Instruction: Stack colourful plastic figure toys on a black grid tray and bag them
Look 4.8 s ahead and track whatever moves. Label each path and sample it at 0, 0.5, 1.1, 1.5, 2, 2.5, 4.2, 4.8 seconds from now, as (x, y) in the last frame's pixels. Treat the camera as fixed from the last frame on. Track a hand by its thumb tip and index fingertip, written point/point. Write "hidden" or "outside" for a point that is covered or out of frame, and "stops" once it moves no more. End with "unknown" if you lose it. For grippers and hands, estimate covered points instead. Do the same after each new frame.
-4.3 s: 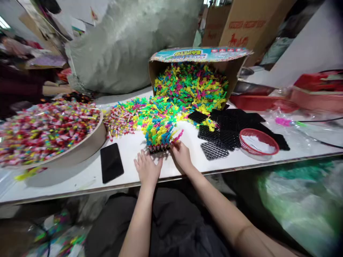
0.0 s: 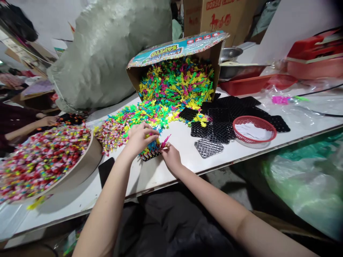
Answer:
black grid tray filled with colourful figure toys: (150, 148) (148, 150) (147, 153) (148, 153) (149, 153) (148, 143) (133, 156) (133, 156)
pink plastic figure toy: (165, 142) (164, 144) (162, 143) (162, 143) (161, 148) (160, 142) (134, 170) (121, 169)
left hand: (158, 136)/(159, 135) (157, 136)/(158, 135) (155, 140)/(156, 138) (154, 138)/(156, 138) (157, 141)/(155, 139) (122, 147)/(117, 135) (142, 173)/(136, 161) (133, 171)/(130, 169)
right hand: (161, 150)/(162, 148) (160, 151)/(159, 150) (157, 151)/(159, 150) (158, 152)/(160, 152) (159, 153)/(159, 152) (157, 153)/(158, 153) (150, 161)/(143, 156) (145, 165)/(147, 164)

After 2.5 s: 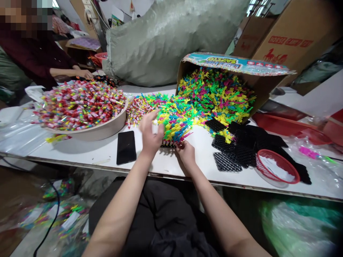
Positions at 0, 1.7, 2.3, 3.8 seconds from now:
black grid tray filled with colourful figure toys: (173, 133) (158, 138) stops
pink plastic figure toy: (184, 137) (154, 150) (142, 144) (149, 143)
left hand: (164, 124)/(162, 112) (161, 156)/(158, 144) (152, 151)/(148, 148) (151, 151)/(148, 146)
right hand: (178, 146)/(178, 146) (171, 149)/(166, 142) (165, 150)/(166, 151) (170, 146)/(169, 145)

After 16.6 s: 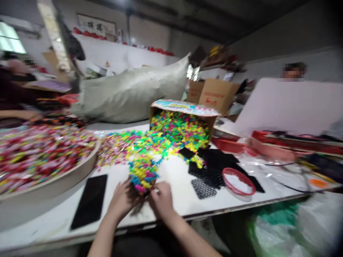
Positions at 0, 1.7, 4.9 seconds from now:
right hand: (153, 190)/(152, 193) (149, 195)/(146, 197) (155, 203)/(166, 177)

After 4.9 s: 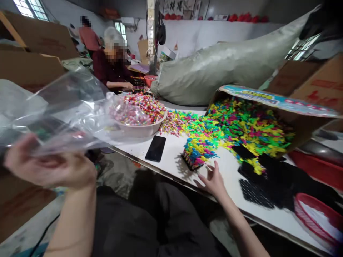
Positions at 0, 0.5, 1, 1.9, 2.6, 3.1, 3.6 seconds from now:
black grid tray filled with colourful figure toys: (197, 153) (197, 153) (204, 158) (204, 157) (205, 159) (206, 160) (208, 151)
clear plastic bag: hidden hidden hidden (120, 188) (124, 217) (125, 216) (123, 211)
right hand: (199, 173)/(215, 160) (192, 168)/(213, 155) (195, 173)/(214, 163) (193, 173)/(211, 164) unknown

